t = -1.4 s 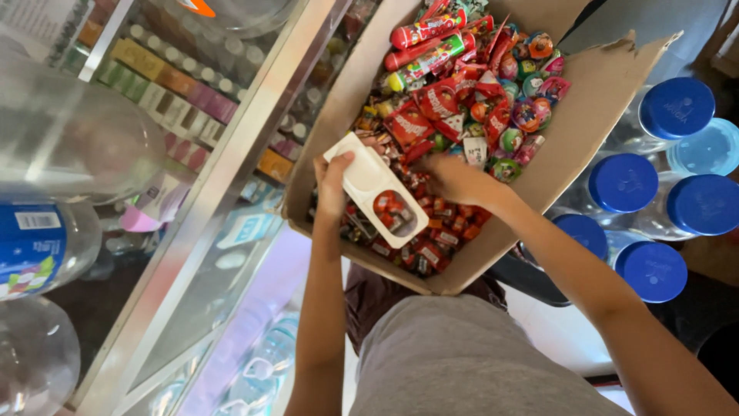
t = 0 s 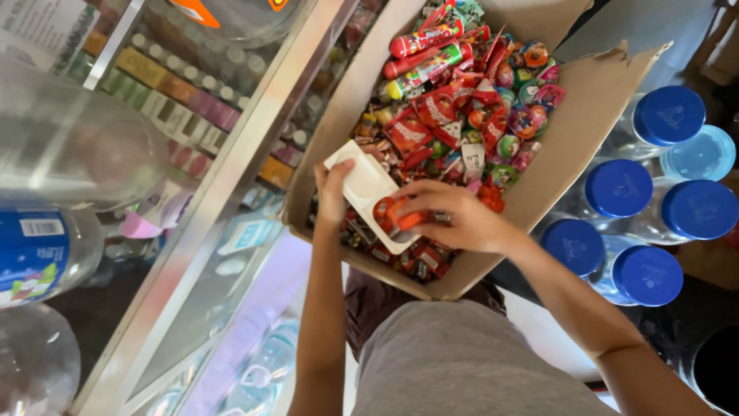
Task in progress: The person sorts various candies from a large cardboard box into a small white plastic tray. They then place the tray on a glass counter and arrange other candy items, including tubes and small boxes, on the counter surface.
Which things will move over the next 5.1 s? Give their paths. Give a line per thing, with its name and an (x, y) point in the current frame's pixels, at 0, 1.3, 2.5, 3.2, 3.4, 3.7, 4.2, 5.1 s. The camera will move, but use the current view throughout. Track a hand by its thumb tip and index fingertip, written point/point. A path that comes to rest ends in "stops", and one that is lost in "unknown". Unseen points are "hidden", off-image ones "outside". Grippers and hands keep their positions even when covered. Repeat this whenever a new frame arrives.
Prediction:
right hand: (416, 233)/(401, 216) (438, 219)/(411, 201) (405, 220)/(390, 194) (429, 240)/(407, 221) (432, 238)/(408, 228) (432, 241)/(415, 234) (418, 219)/(411, 195) (441, 170)/(432, 155)

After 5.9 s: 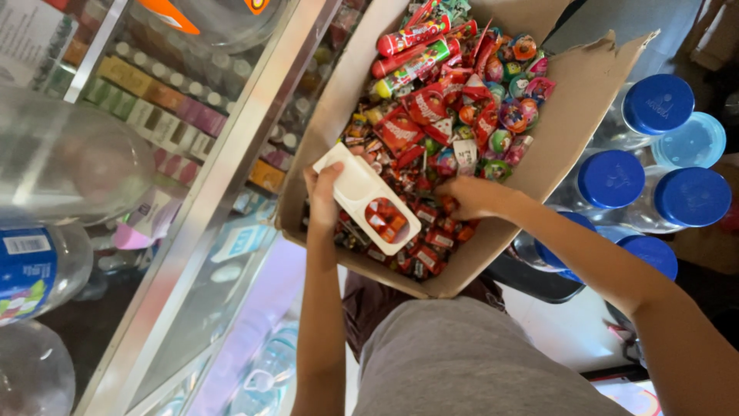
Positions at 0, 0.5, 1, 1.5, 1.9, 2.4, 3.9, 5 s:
handful of orange wrapped candies: (448, 202) (413, 197) (390, 215) hidden hidden hidden hidden hidden
right hand: (454, 217)/(441, 200) (421, 213)/(400, 186) (394, 226)/(382, 211) (469, 176)/(458, 171) (484, 217)/(464, 186) (492, 216)/(464, 192) (460, 207)/(461, 197) (455, 194)/(445, 187)

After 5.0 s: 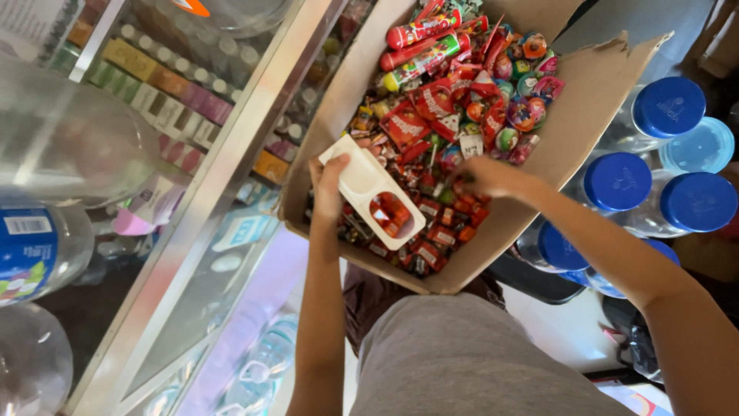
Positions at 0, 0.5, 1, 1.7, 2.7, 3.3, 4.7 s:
right hand: (458, 191)/(448, 185) (445, 203)/(422, 190) (422, 217)/(401, 196) (396, 210)/(387, 190) (462, 194)/(439, 173) (412, 245)/(401, 239) (404, 191)/(388, 188)

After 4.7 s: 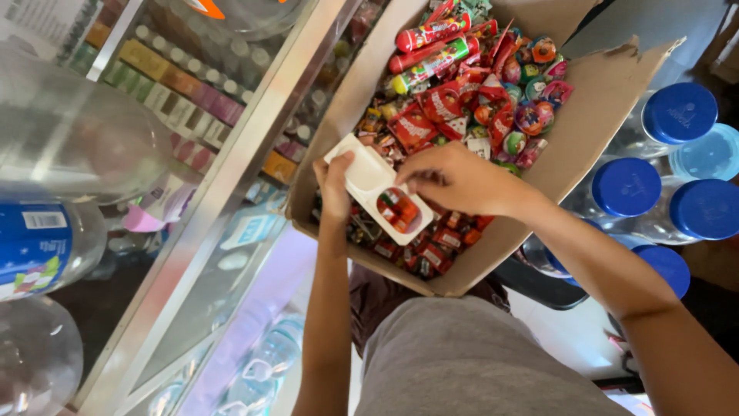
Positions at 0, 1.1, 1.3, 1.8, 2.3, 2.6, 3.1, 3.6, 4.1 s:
small plastic container with white flip lid: (379, 190) (372, 205) (377, 206) (382, 204) (388, 199) (384, 196) stops
left hand: (349, 154)/(366, 144) (332, 173)/(354, 161) (336, 174)/(351, 161) (346, 174)/(351, 161) (356, 167)/(367, 158) (349, 164)/(364, 156) (351, 162)/(366, 154) (349, 163)/(354, 150) (352, 162)/(364, 153)
right hand: (414, 190)/(398, 187) (447, 180)/(438, 172) (444, 185)/(437, 177) (467, 201)/(446, 181) (459, 217)/(458, 210) (476, 211)/(468, 184) (464, 207)/(451, 195) (421, 213)/(405, 197) (424, 207)/(407, 169)

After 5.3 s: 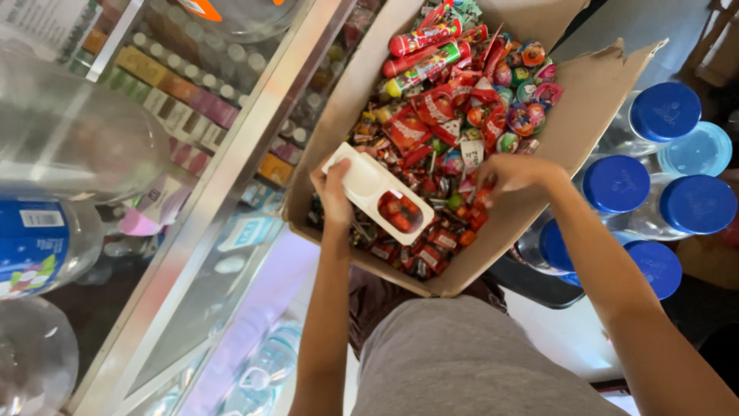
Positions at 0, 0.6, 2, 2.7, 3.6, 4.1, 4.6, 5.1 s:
right hand: (492, 210)/(481, 197) (422, 230)/(409, 215) (481, 234)/(465, 205) (472, 233)/(472, 217) (402, 234)/(381, 207) (467, 211)/(462, 199) (469, 218)/(464, 208) (470, 199)/(457, 196)

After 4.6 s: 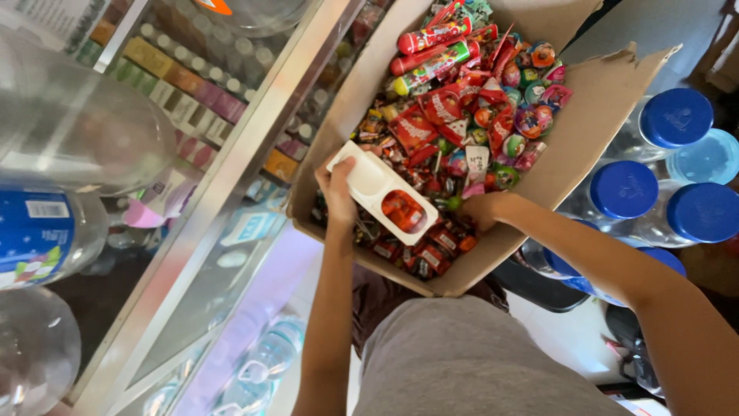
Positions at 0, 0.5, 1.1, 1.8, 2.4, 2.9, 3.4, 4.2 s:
small plastic container with white flip lid: (382, 193) (381, 191) (373, 193) (377, 194) (381, 194) (377, 194) (394, 202) (401, 196)
handful of orange wrapped candies: hidden (476, 190) (393, 214) hidden hidden hidden hidden hidden
orange wrapped candy: (468, 244) (468, 244) (468, 244) (468, 244) (450, 227) (422, 200) hidden hidden
left hand: (350, 160)/(365, 151) (349, 158)/(364, 149) (347, 162)/(361, 154) (346, 162)/(361, 152) (349, 161)/(365, 152) (346, 162)/(360, 153) (397, 196)/(387, 157) (431, 210)/(365, 168)
right hand: (473, 213)/(469, 203) (476, 194)/(463, 191) (398, 225)/(385, 206) (412, 225)/(390, 196) (466, 251)/(458, 242) (423, 214)/(411, 195) (417, 176)/(399, 163) (434, 218)/(419, 184)

